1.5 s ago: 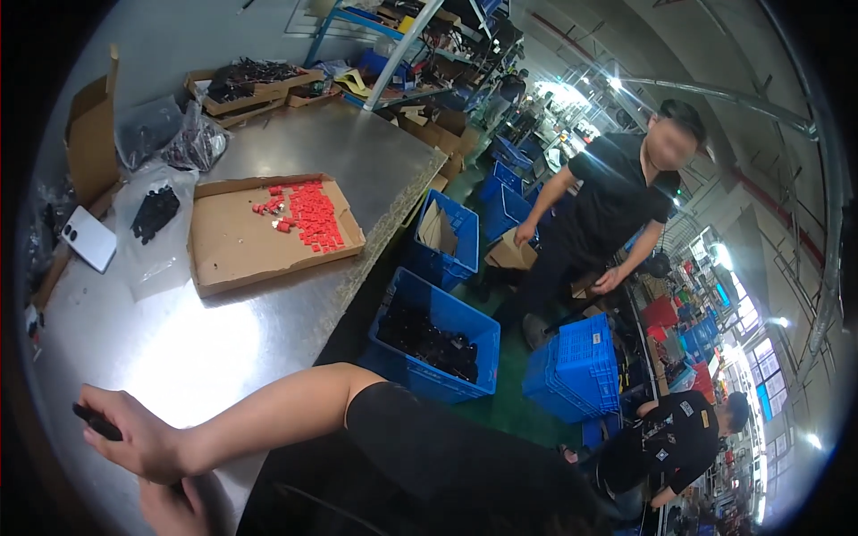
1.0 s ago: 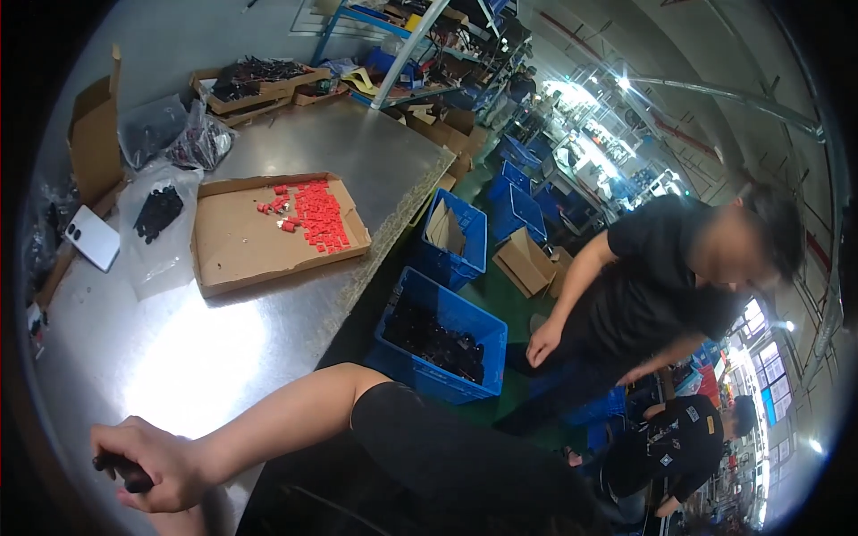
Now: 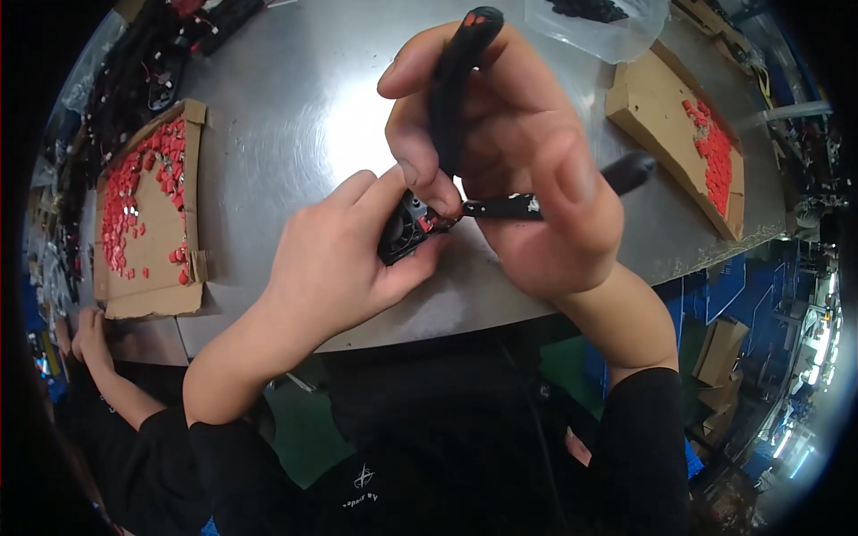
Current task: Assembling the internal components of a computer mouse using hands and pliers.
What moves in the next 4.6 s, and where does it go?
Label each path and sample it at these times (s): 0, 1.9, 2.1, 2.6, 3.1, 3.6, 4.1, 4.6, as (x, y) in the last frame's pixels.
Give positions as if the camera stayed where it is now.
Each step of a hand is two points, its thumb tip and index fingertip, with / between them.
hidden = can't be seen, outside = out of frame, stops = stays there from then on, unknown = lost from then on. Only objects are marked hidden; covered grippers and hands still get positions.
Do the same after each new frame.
black-handled cutting pliers: (480, 167) (525, 210) (529, 251) (450, 131) (755, 182) (525, 182) (513, 169) (536, 167)
black mouse shell with wire: (413, 225) (442, 216) (450, 216) (451, 202) (463, 206) (405, 216) (387, 219) (322, 139)
left hand: (428, 247)/(419, 183) (435, 263)/(420, 171) (437, 264)/(423, 177) (450, 241)/(418, 195) (462, 237)/(431, 192) (425, 235)/(408, 173) (421, 229)/(410, 185) (325, 177)/(329, 149)
right hand: (517, 151)/(398, 81) (622, 392)/(394, 117) (512, 415)/(434, 203) (440, 15)/(408, 54) (767, 273)/(724, 145) (454, 169)/(495, 108) (416, 181)/(495, 92) (458, 160)/(542, 93)

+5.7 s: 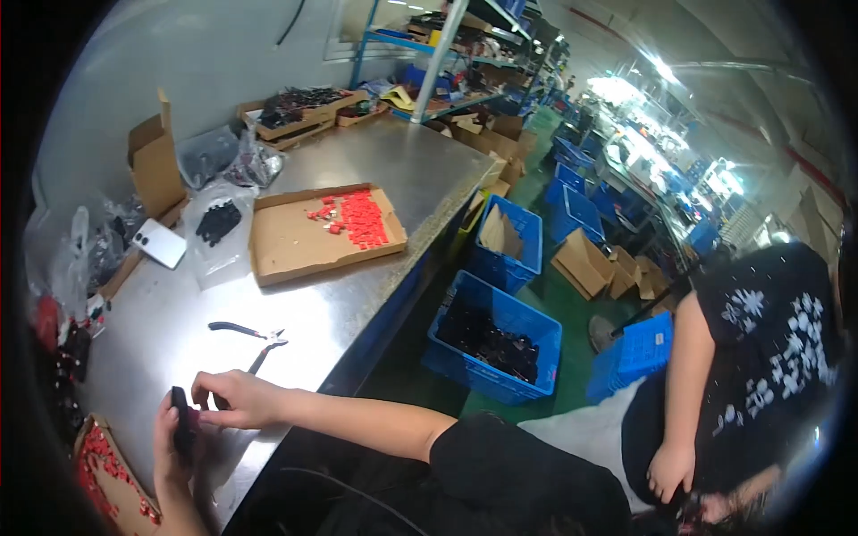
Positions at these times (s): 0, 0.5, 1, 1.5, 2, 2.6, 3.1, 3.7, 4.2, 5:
black mouse shell with wire: (181, 422) (193, 402) (183, 466) (326, 488) (306, 470) (263, 494) (139, 531) hidden hidden hidden
left hand: (172, 410)/(179, 387) (187, 409)/(182, 380) (195, 460)/(164, 436) (343, 497)/(306, 473) (321, 481)/(289, 462) (286, 519)/(241, 500) unknown
right hand: (208, 419)/(208, 404) (216, 411)/(198, 394) (321, 474)/(319, 468) (354, 456)/(334, 461) (318, 450)/(315, 451) (282, 482)/(276, 486) (277, 440)/(264, 442) (276, 450)/(272, 460) (288, 385)/(281, 385) (292, 395)/(291, 397)

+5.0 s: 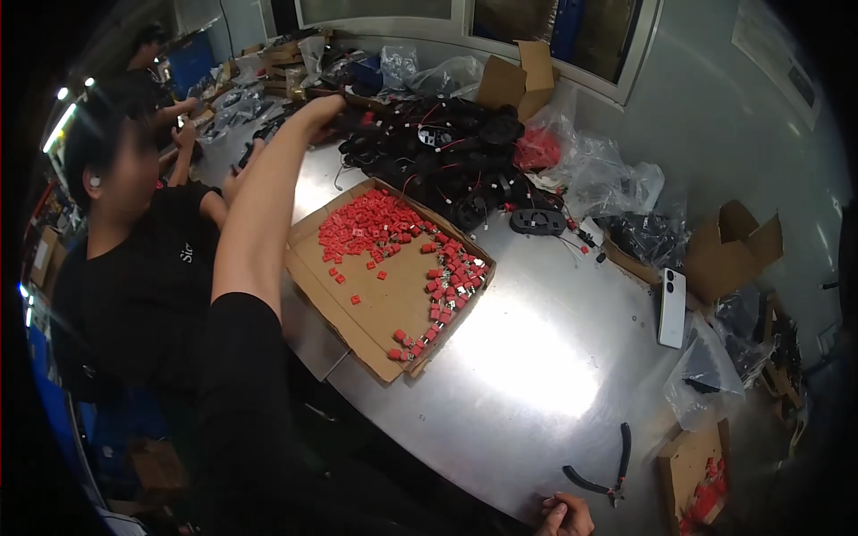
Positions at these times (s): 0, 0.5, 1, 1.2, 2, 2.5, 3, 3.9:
black mouse shell with wire: hidden hidden hidden hidden (462, 164) (605, 285) (586, 406) (573, 388)
small red connector: hidden hidden hidden hidden (698, 497) (652, 434) (619, 410) (581, 424)
left hand: (344, 105)/(348, 111) (445, 157)/(439, 146) (420, 103)/(422, 96) (431, 143)/(434, 127) (466, 155)/(454, 136) (583, 256)/(580, 240) (583, 427)/(597, 387) (569, 360)/(585, 389)
right hand: (560, 503)/(556, 497) (559, 498)/(556, 493) (581, 510)/(584, 501) (671, 505)/(681, 496) (694, 490)/(698, 493) (643, 442)/(650, 434) (623, 414)/(616, 405) (575, 436)/(591, 424)

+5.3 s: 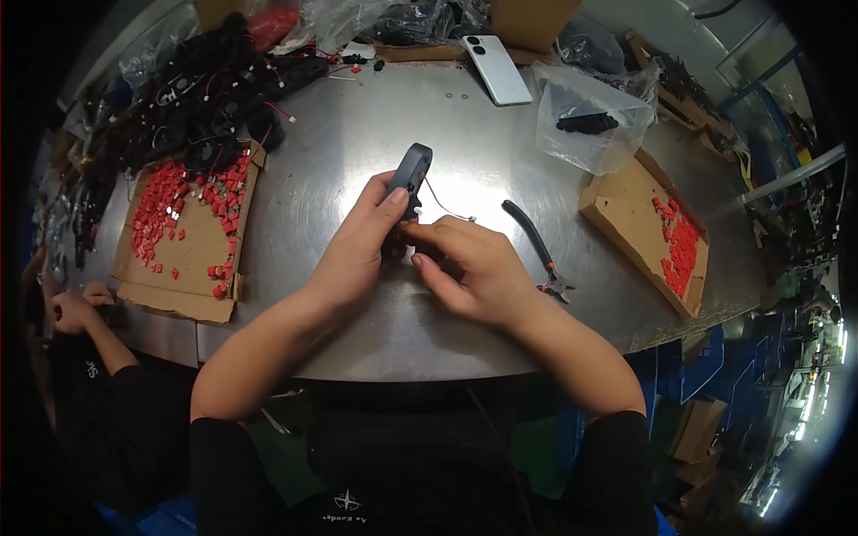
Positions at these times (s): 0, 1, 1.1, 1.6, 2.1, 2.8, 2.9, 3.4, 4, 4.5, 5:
black mouse shell with wire: (406, 194) (422, 256) (422, 256) (421, 259) (443, 253) (454, 247) (453, 250) (438, 265) (437, 274) stops
small red connector: hidden (393, 248) (395, 247) (396, 249) hidden hidden hidden (417, 256) stops
left hand: (393, 185)/(412, 183) (413, 284)/(416, 218) (410, 284)/(409, 221) (405, 291)/(397, 229) (415, 269)/(428, 233) (420, 257)/(433, 230) (424, 256)/(442, 233) (398, 262)/(435, 225) (401, 274)/(426, 234) (405, 298)/(417, 246) (416, 270)/(431, 233)
right hand: (420, 259)/(408, 228) (431, 293)/(425, 230) (432, 294)/(425, 230) (434, 295)/(427, 231) (451, 282)/(451, 231) (462, 271)/(460, 229) (455, 281)/(459, 232) (452, 303)/(449, 240) (453, 311)/(453, 247) (448, 308)/(451, 254) (449, 313)/(456, 255)

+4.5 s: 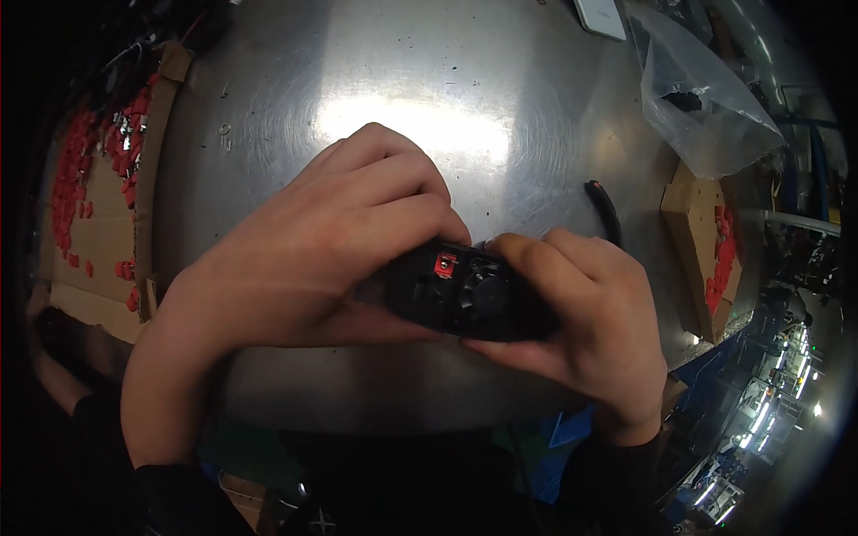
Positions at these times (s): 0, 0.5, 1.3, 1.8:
left hand: (418, 320)/(451, 242) (443, 278)/(482, 226) (421, 313)/(474, 232) (420, 291)/(452, 243)
right hand: (485, 339)/(504, 256) (484, 347)/(509, 257) (491, 346)/(515, 267) (497, 352)/(520, 266)

